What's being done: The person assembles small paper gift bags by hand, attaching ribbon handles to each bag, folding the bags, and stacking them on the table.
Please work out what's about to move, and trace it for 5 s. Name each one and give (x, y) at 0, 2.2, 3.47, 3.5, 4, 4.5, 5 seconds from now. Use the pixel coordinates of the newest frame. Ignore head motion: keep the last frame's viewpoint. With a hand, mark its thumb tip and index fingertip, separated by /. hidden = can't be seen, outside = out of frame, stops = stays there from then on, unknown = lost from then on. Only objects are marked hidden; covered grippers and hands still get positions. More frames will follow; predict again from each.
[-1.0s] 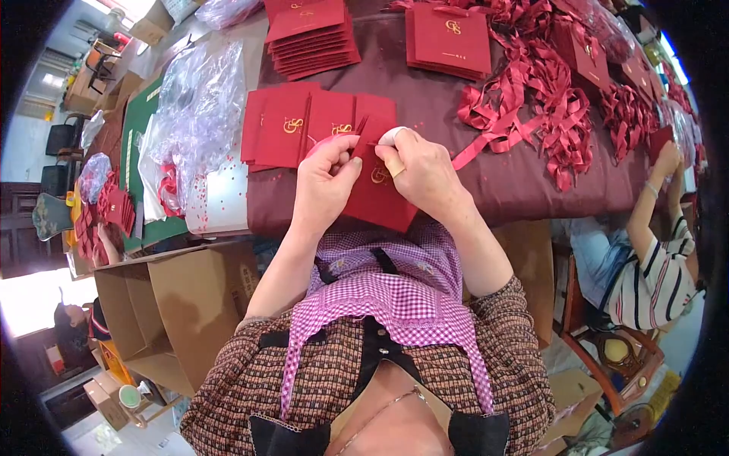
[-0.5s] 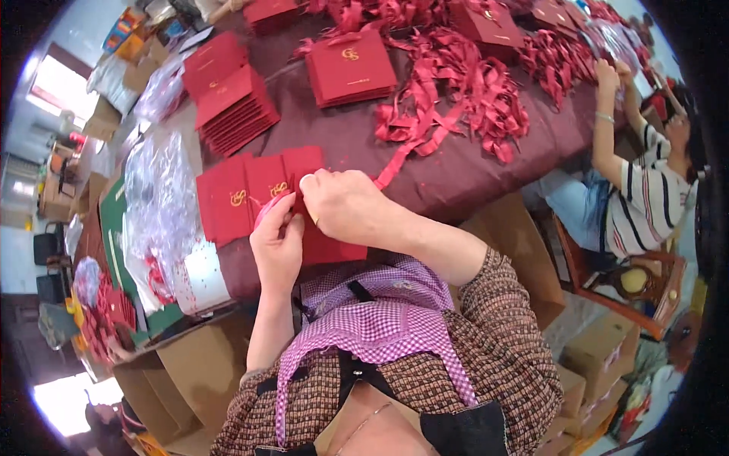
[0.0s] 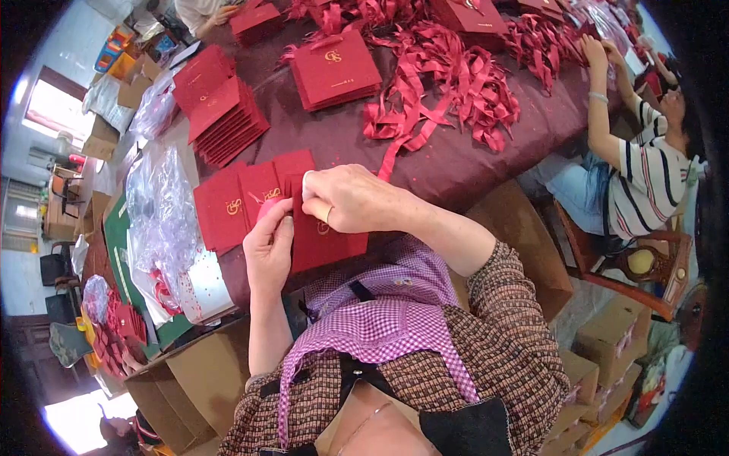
red paper gift bag with gold logo: (327, 228) (319, 209) (310, 184) (312, 183) stops
red satin ribbon: (388, 163) (322, 173) (306, 160) (308, 159) stops
left hand: (289, 219)/(290, 202) (275, 225)/(271, 223) (288, 222)/(284, 210) stops
right hand: (311, 205)/(319, 198) (354, 177)/(349, 165) (315, 210)/(326, 197) (313, 212)/(324, 201) (305, 208)/(318, 202) (307, 208)/(321, 206) (312, 209)/(320, 202)

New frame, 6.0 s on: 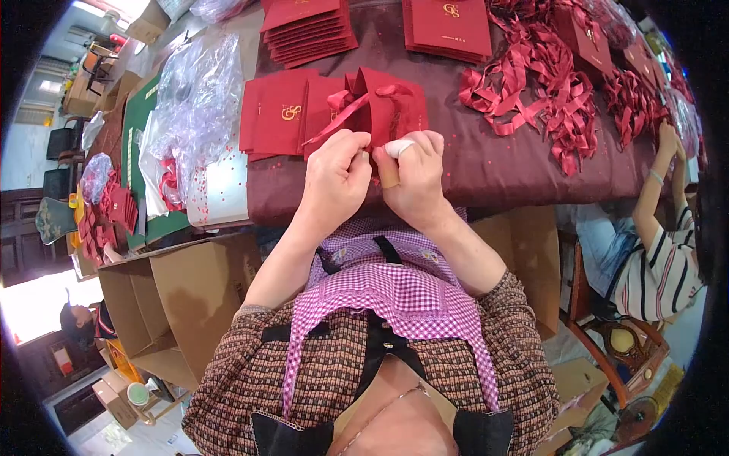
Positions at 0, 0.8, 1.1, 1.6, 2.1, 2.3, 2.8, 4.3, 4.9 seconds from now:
red paper gift bag with gold logo: (391, 114) (401, 121) (398, 116) (406, 140) (393, 144) (402, 200) (407, 237) outside (436, 23)
red satin ribbon: (401, 93) (405, 99) (407, 98) (416, 119) (403, 118) (396, 137) (376, 185) hidden hidden
left hand: (361, 155)/(365, 141) (361, 152)/(364, 137) (371, 153)/(377, 137) (385, 166)/(388, 158) (370, 170)/(370, 166) (383, 187)/(383, 181) (343, 168)/(342, 169) (341, 116)/(366, 117) outside
right hand: (378, 151)/(388, 153) (381, 148)/(391, 147) (384, 148)/(393, 151) (395, 169)/(406, 169) (384, 178)/(393, 161) (392, 181)/(390, 152) (399, 216)/(402, 216) outside (421, 43)/(421, 42)

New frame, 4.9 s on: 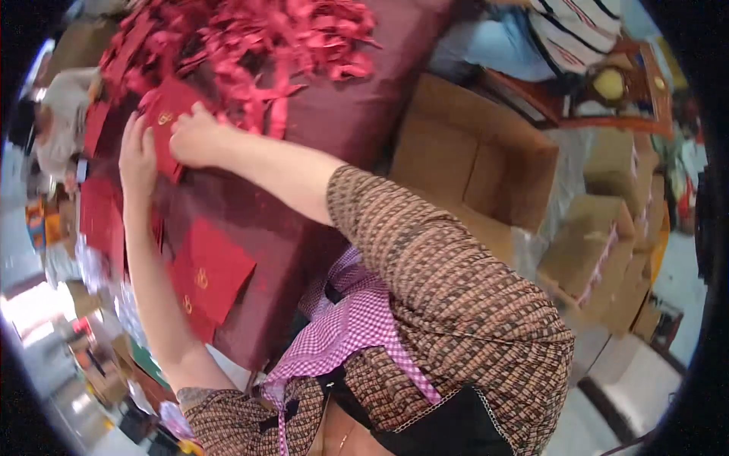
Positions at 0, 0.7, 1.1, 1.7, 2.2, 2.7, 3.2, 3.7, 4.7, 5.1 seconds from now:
red paper gift bag with gold logo: (216, 271) (216, 271) (216, 271) (215, 255) (216, 266) (226, 273) (227, 277) (234, 287) (238, 286) (244, 278)
red satin ribbon: hidden hidden hidden (239, 169) (257, 185) (232, 185) (221, 231) hidden hidden hidden
left hand: (147, 126)/(142, 110) (164, 114)/(150, 98) (140, 265)/(139, 265) (195, 260)/(184, 272) (189, 276)/(182, 280) (199, 282)/(194, 276) (202, 283)/(196, 277) (209, 281)/(202, 276) (213, 284)/(202, 270) (215, 273)/(205, 259)
right hand: (185, 148)/(188, 143) (193, 136)/(194, 133) (177, 116)/(168, 116) (267, 182)/(256, 184) (258, 163)/(248, 155) (224, 174)/(212, 164) (221, 228)/(206, 223) (218, 272)/(207, 269) (216, 265)/(205, 258) (220, 259)/(210, 249)

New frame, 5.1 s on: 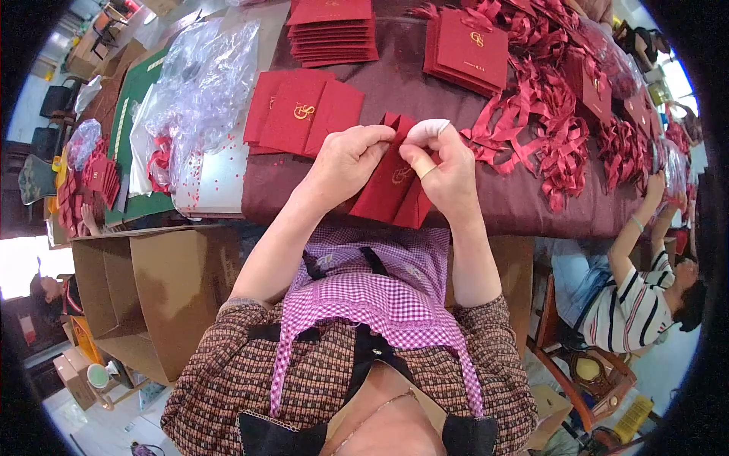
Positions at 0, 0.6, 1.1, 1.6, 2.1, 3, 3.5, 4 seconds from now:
red paper gift bag with gold logo: (396, 179) (403, 186) (400, 186) (399, 170) (387, 157) (391, 138) (400, 132) (400, 130)
red satin ribbon: hidden hidden (390, 132) (411, 149) (405, 139) (394, 120) (402, 117) (403, 117)
left hand: (379, 145)/(390, 129) (387, 149)/(391, 142) (321, 102)/(324, 99) (359, 159)/(351, 153) (348, 143)/(338, 143) (352, 147)/(353, 135) (363, 152)/(366, 137) (366, 153)/(365, 139)
right hand: (404, 148)/(413, 135) (414, 147)/(409, 126) (433, 149)/(431, 141) (446, 123)/(441, 105) (455, 173)/(458, 167) (409, 169)/(404, 156) (387, 157)/(390, 148) (385, 157)/(389, 152)

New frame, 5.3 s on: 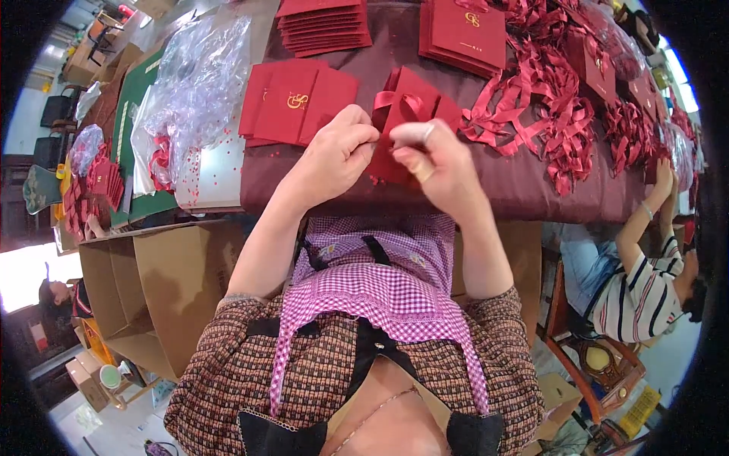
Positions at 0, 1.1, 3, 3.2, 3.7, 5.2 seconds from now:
red paper gift bag with gold logo: (415, 117) (371, 195) (381, 155) (381, 158) (382, 165) (385, 181)
red satin ribbon: (401, 104) (377, 131) hidden (344, 111) (348, 114) (349, 128)
red satin ribbon: hidden hidden (446, 96) (436, 97) (421, 98) (426, 107)
left hand: (372, 147)/(377, 140) (372, 150)/(371, 114) (351, 131)/(351, 120) (355, 135)/(354, 121) (360, 144)/(363, 121) (374, 151)/(382, 138)
right hand: (402, 154)/(400, 135) (407, 156)/(404, 157) (432, 139)/(437, 132) (405, 136)/(411, 130) (386, 135)/(397, 135) (393, 157)/(403, 152)

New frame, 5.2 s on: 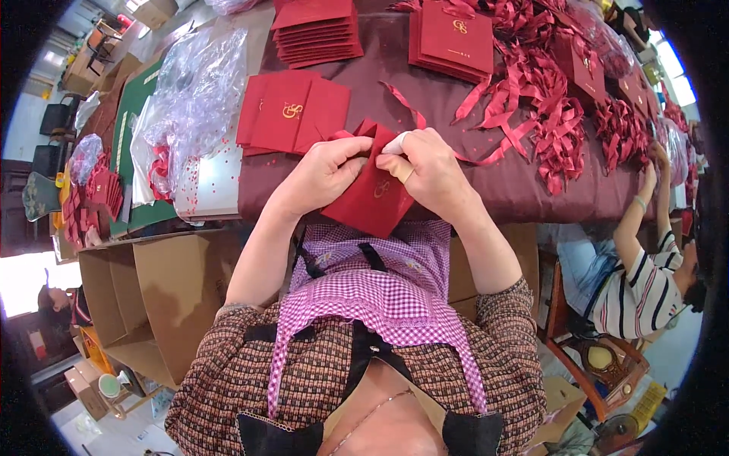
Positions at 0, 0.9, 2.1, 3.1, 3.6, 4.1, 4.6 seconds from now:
red paper gift bag with gold logo: (376, 186) (382, 189) (377, 186) (382, 136) (384, 134) stops
red satin ribbon: (339, 136) (335, 165) (340, 137) (336, 116) (337, 113) (341, 120) (345, 114)
red satin ribbon: (412, 113) (359, 135) (387, 152) (383, 113) (388, 111) (395, 110) (403, 113)
left hand: (364, 158)/(372, 145) (303, 115)/(311, 117) (334, 180)/(325, 178) (345, 162)/(351, 143) (345, 164)/(349, 144) (348, 162)/(356, 141) (359, 165)/(366, 150)
right hand: (382, 162)/(392, 157) (406, 150)/(403, 147) (383, 118)/(399, 115) (374, 166)/(377, 159) (373, 165)/(376, 159) (376, 169)/(378, 164) (389, 163)/(396, 163)

